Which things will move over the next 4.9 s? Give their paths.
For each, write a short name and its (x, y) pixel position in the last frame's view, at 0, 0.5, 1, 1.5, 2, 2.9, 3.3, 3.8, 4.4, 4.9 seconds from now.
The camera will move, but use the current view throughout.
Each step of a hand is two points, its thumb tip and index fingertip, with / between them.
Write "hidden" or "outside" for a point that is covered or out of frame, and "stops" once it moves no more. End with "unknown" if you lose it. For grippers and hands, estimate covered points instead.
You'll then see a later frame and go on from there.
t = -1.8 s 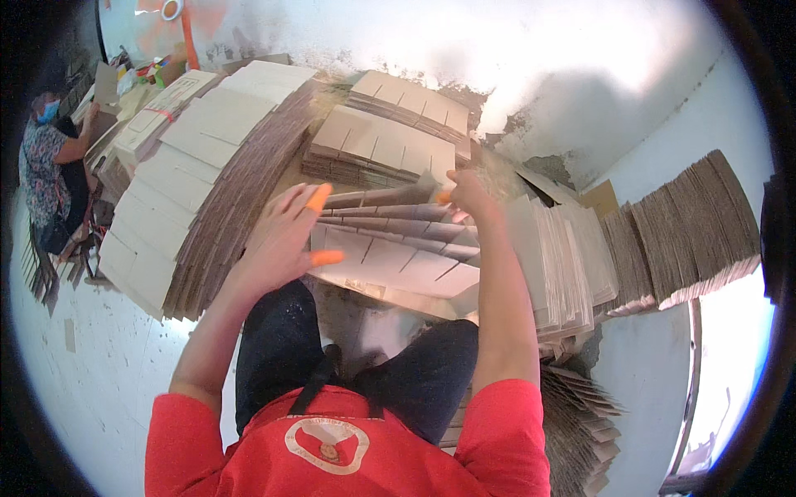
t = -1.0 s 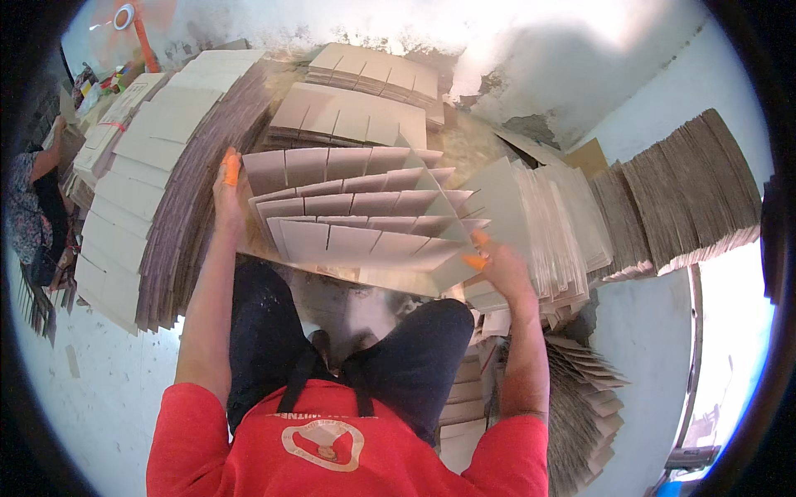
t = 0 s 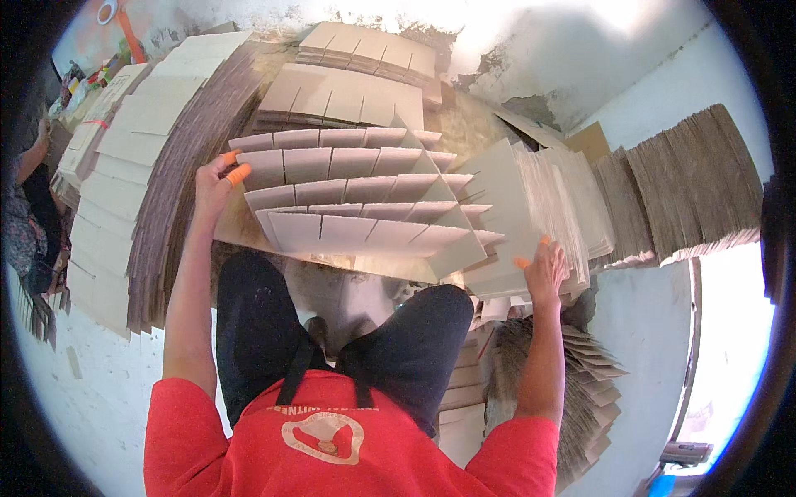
slotted cardboard sheet: (500, 211) (565, 176) (564, 186) (479, 175) (463, 164) (419, 176) (408, 180) (397, 184) (400, 190) (400, 190)
slotted cardboard sheet: hidden hidden hidden hidden hidden (507, 202) (507, 202) (507, 202) (507, 202) (516, 235)
left hand: (244, 166)/(242, 158) (387, 208)/(390, 190) (402, 203)/(412, 186) (359, 238)/(353, 232) (351, 212)/(353, 201) (354, 167)/(346, 158) (332, 133)/(338, 126) (334, 135)/(344, 119) (284, 213)/(283, 186) (291, 233)/(287, 208)
right hand: (530, 254)/(546, 241) (575, 233)/(594, 217) (578, 237)/(603, 203) (540, 235)/(555, 190) (531, 229)/(539, 182) (478, 227)/(477, 188) (467, 229)/(472, 191) (448, 248)/(446, 223) (531, 240)/(544, 237) (559, 224)/(559, 225)

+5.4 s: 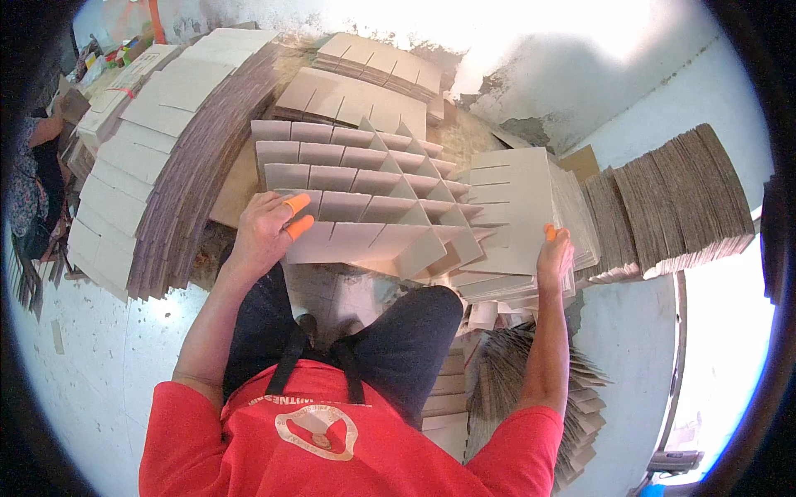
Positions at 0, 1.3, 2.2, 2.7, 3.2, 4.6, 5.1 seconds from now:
cardboard divider grid: (366, 188) (345, 184) (340, 185) (341, 182) (344, 183) (358, 192) (358, 198)
slotted cardboard sheet: (507, 211) (403, 151) (391, 155) (381, 152) (358, 169) (360, 180) (359, 188)
left hand: (305, 223)/(305, 200) (333, 233)/(337, 220) (343, 227)/(340, 227) (347, 222)/(344, 221) (344, 220)/(342, 221) (352, 261)/(362, 261) (354, 261)/(349, 258)
right hand: (546, 228)/(552, 236) (467, 174)/(484, 129) (444, 167)/(458, 121) (425, 164)/(430, 124) (391, 182)/(391, 148) (399, 255)/(395, 242) (393, 263)/(388, 226)

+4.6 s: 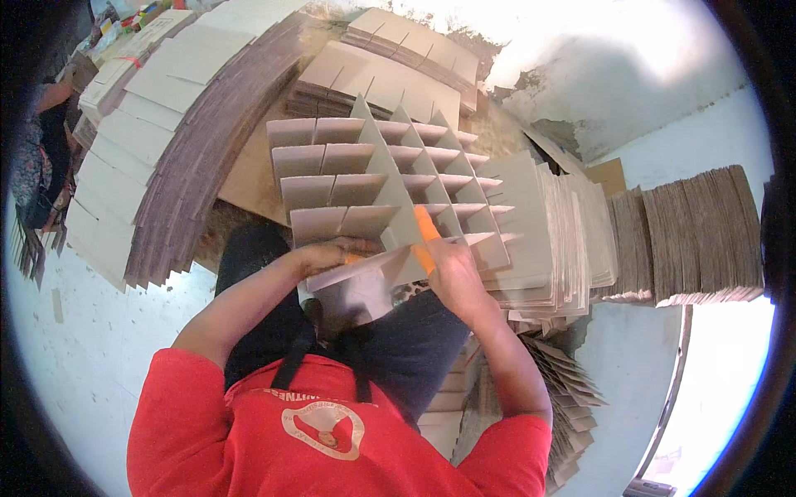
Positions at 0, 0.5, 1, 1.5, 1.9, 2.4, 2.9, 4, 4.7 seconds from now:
cardboard divider grid: (383, 184) (382, 190) (391, 187) (401, 188) (391, 187) (391, 187) (345, 182) (336, 178) (339, 171)
slotted cardboard sheet: (433, 171) (435, 179) (442, 183) (447, 186) (440, 182) (440, 182) hidden hidden hidden
slotted cardboard sheet: (522, 217) (522, 217) (522, 217) (530, 221) (546, 219) (573, 182) (410, 179) (373, 164) (353, 149)
left hand: (369, 256)/(378, 256) (369, 253)/(364, 249) (304, 234)/(300, 227) (302, 219)/(299, 204) (285, 205)/(281, 179) (318, 251)/(312, 207) (345, 247)/(344, 238) (353, 240)/(348, 236) (360, 240)/(360, 230)
right hand: (422, 259)/(419, 246) (415, 267)/(413, 227) (484, 246)/(494, 225) (548, 253)/(561, 255) (580, 247)/(576, 247) (612, 236)/(630, 224) (504, 241)/(526, 202) (462, 235)/(486, 178) (453, 221)/(469, 160)

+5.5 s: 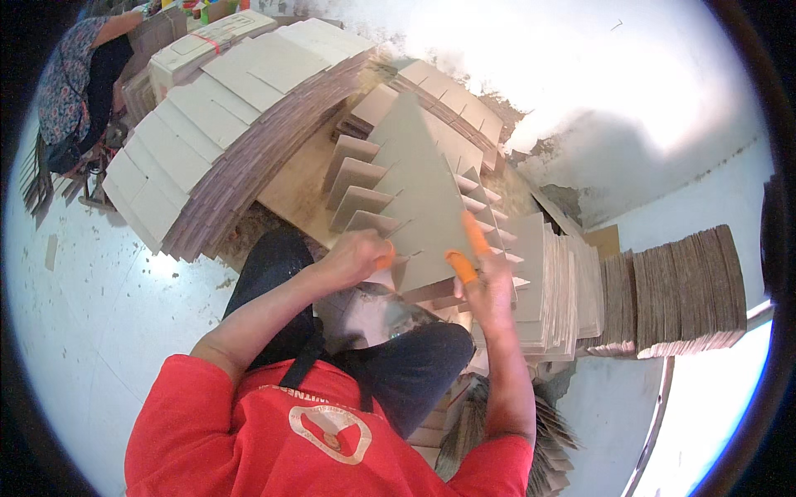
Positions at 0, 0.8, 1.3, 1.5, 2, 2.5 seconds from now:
cardboard divider grid: (410, 205) (421, 209) (422, 216) (420, 216) (424, 217) (445, 235)
slotted cardboard sheet: hidden (467, 214) (469, 215) (465, 218) (471, 223) (484, 254)
slotted cardboard sheet: hidden (433, 208) (438, 213) (434, 215) (441, 218) (453, 242)
slotted cardboard sheet: (420, 193) (400, 196) (395, 211) (392, 211) (394, 211) (391, 217)
left hand: (389, 263)/(385, 256) (389, 260)/(386, 253) (383, 262)/(384, 243) (369, 261)/(371, 245) (367, 253)/(368, 241) (364, 260)/(393, 221)
right hand: (450, 263)/(462, 220) (427, 249)/(430, 221) (439, 247)/(448, 247) (404, 316)/(425, 311) (369, 294)/(371, 291) (371, 315)/(376, 306)

